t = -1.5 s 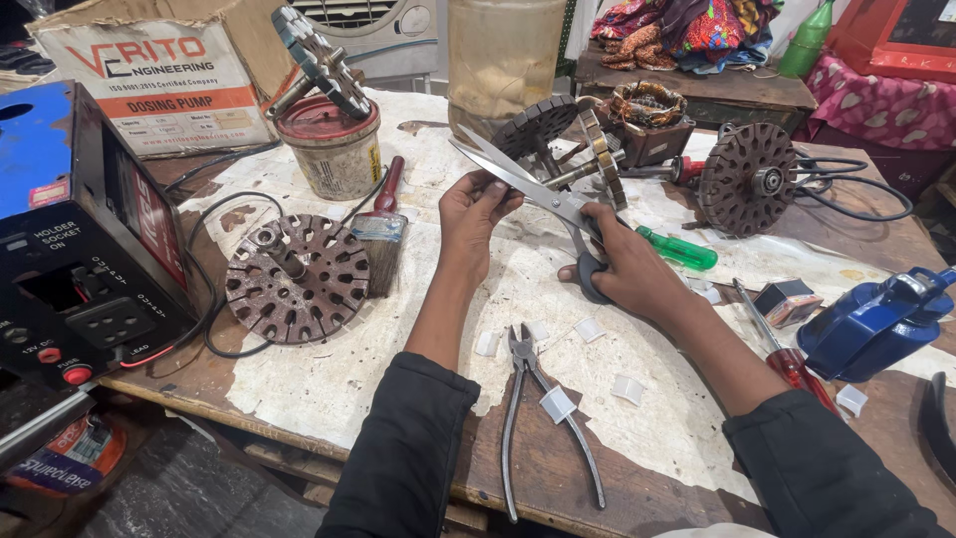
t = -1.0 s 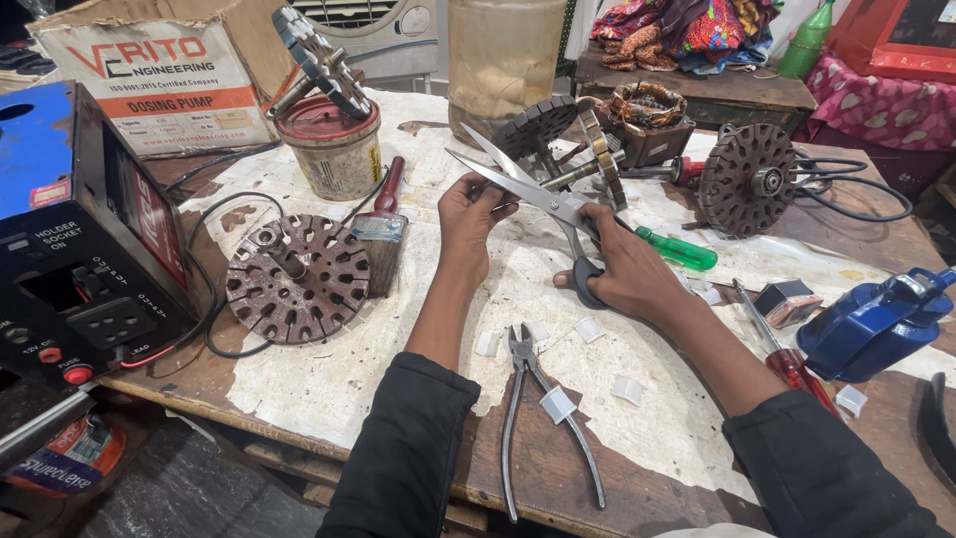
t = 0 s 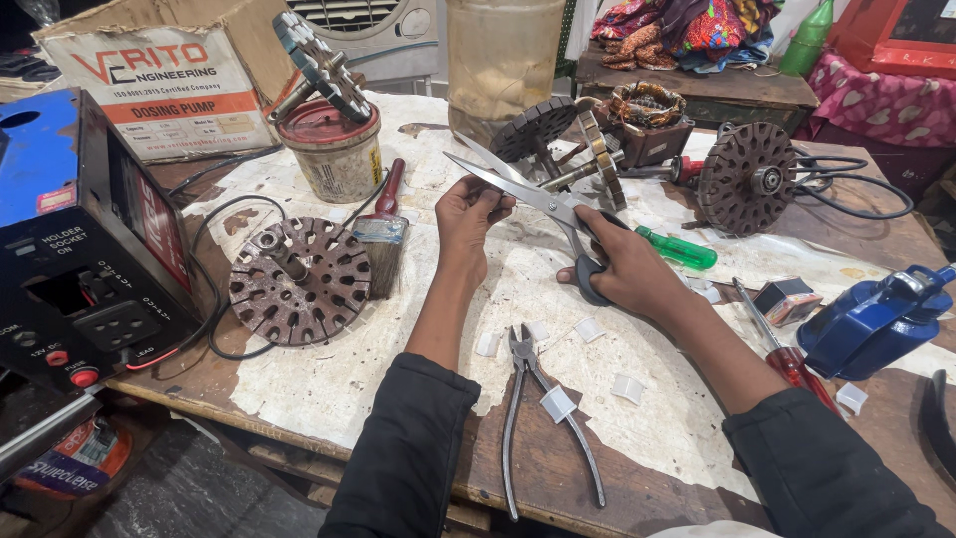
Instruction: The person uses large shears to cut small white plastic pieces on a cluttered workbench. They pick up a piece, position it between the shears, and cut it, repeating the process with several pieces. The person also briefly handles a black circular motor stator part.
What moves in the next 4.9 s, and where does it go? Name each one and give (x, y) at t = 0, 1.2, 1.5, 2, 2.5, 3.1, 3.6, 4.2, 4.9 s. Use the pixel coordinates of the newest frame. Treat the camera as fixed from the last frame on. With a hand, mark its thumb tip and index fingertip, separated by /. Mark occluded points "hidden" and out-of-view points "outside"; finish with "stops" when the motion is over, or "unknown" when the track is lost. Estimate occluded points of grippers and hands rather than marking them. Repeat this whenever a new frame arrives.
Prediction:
small white plastic piece: (500, 194) (501, 194) (503, 194) hidden hidden hidden hidden hidden (487, 174)
right hand: (558, 280)/(577, 212) (583, 272)/(579, 206) (568, 274)/(579, 207) (559, 284)/(582, 211) (556, 284)/(577, 210) (573, 273)/(579, 206) (577, 274)/(577, 207) (566, 273)/(579, 213) (559, 289)/(579, 217)

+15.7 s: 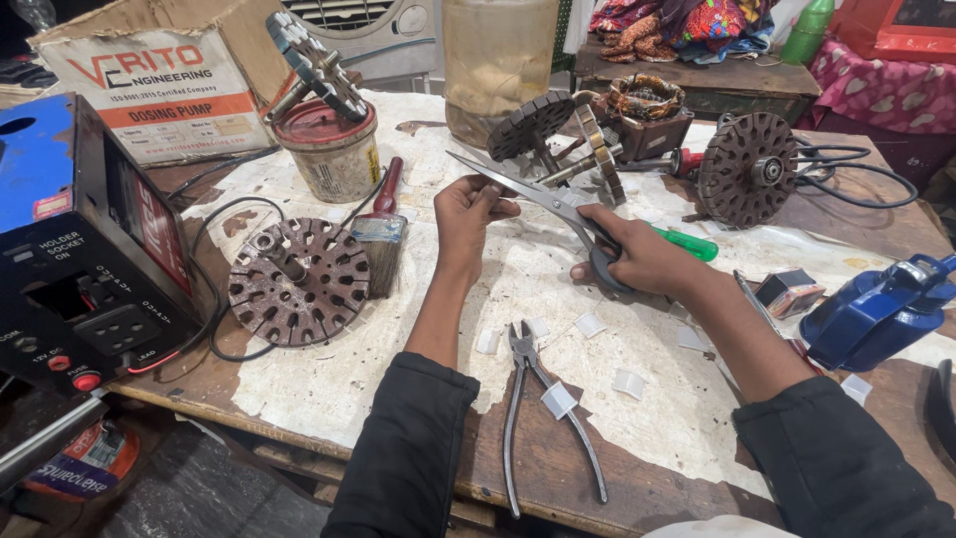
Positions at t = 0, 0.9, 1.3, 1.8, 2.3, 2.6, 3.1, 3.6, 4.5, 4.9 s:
large steel shears with black handles: (565, 209) (565, 208) (569, 201) (569, 202) (603, 170) (609, 167) (595, 177) (572, 199) stops
small white plastic piece: (506, 196) (505, 194) (508, 200) (510, 209) (513, 217) (514, 223) (512, 215) (497, 190) stops
left hand: (496, 185)/(504, 182) (497, 185)/(505, 182) (471, 166)/(505, 181) (430, 165)/(489, 166) (522, 214)/(521, 189) (526, 226)/(520, 221) (517, 214)/(517, 210) (482, 177)/(494, 175) (486, 171)/(495, 168) (492, 173)/(503, 172)
right hand: (570, 274)/(580, 215) (570, 283)/(582, 218) (566, 275)/(589, 209) (564, 273)/(590, 205) (578, 238)/(623, 170) (586, 236)/(629, 169) (578, 245)/(617, 179) (564, 273)/(595, 185) (561, 275)/(591, 188) (563, 271)/(588, 195)

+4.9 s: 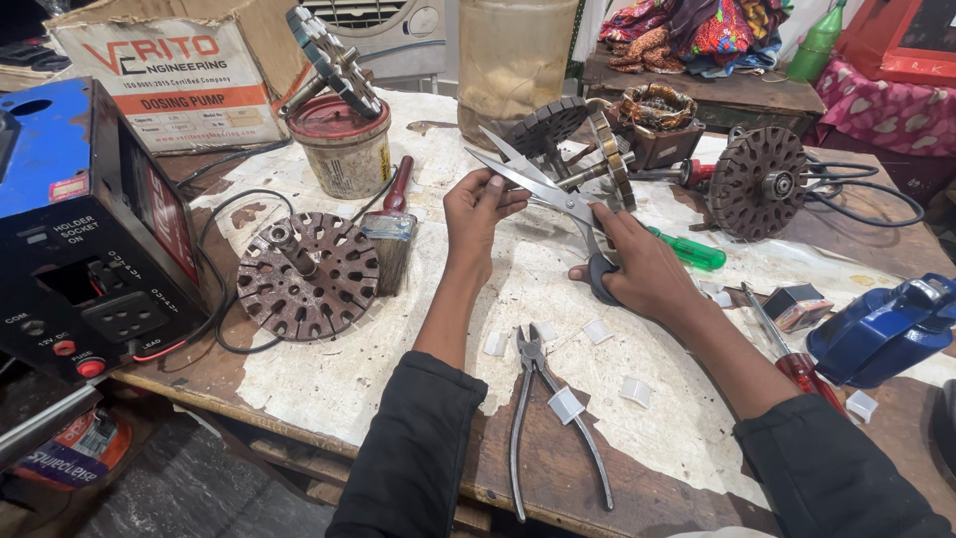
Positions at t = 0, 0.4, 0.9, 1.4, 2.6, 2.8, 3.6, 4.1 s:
small white plastic piece: (511, 190) (518, 202) (498, 184) (491, 178) (502, 201) (497, 190) stops
left hand: (500, 176)/(511, 175) (513, 182)/(516, 176) (484, 178)/(488, 173) (483, 179)/(485, 174) (507, 179)/(503, 168) (502, 183)/(495, 164) (483, 178)/(479, 165) (491, 176)/(484, 158)
right hand: (567, 276)/(594, 202) (571, 275)/(601, 204) (566, 281)/(606, 190) (576, 270)/(610, 188) (572, 277)/(599, 198) stops

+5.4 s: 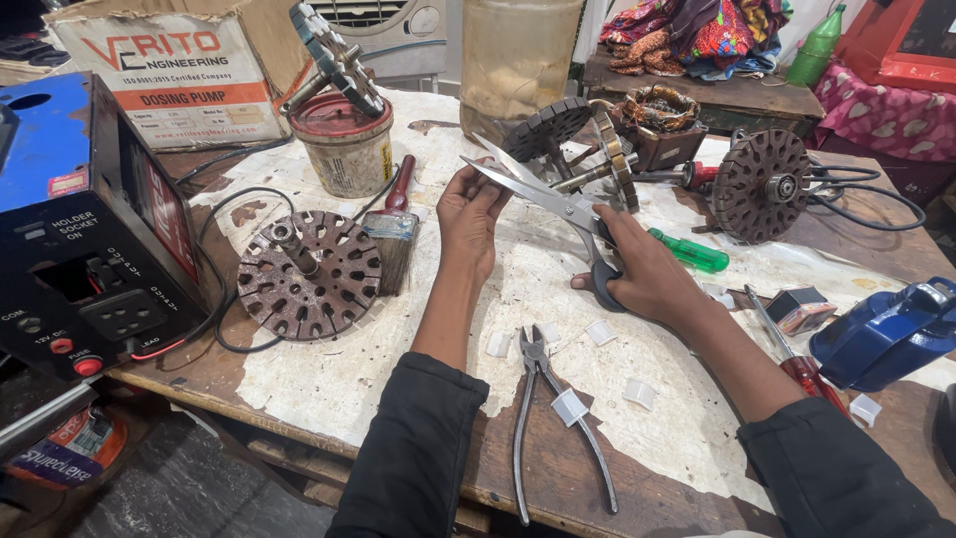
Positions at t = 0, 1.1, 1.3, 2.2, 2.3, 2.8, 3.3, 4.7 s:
left hand: (497, 185)/(488, 164) (503, 191)/(498, 172) (503, 188)/(498, 171) (505, 188)/(497, 175) (505, 187)/(497, 174) (510, 185)/(502, 173) stops

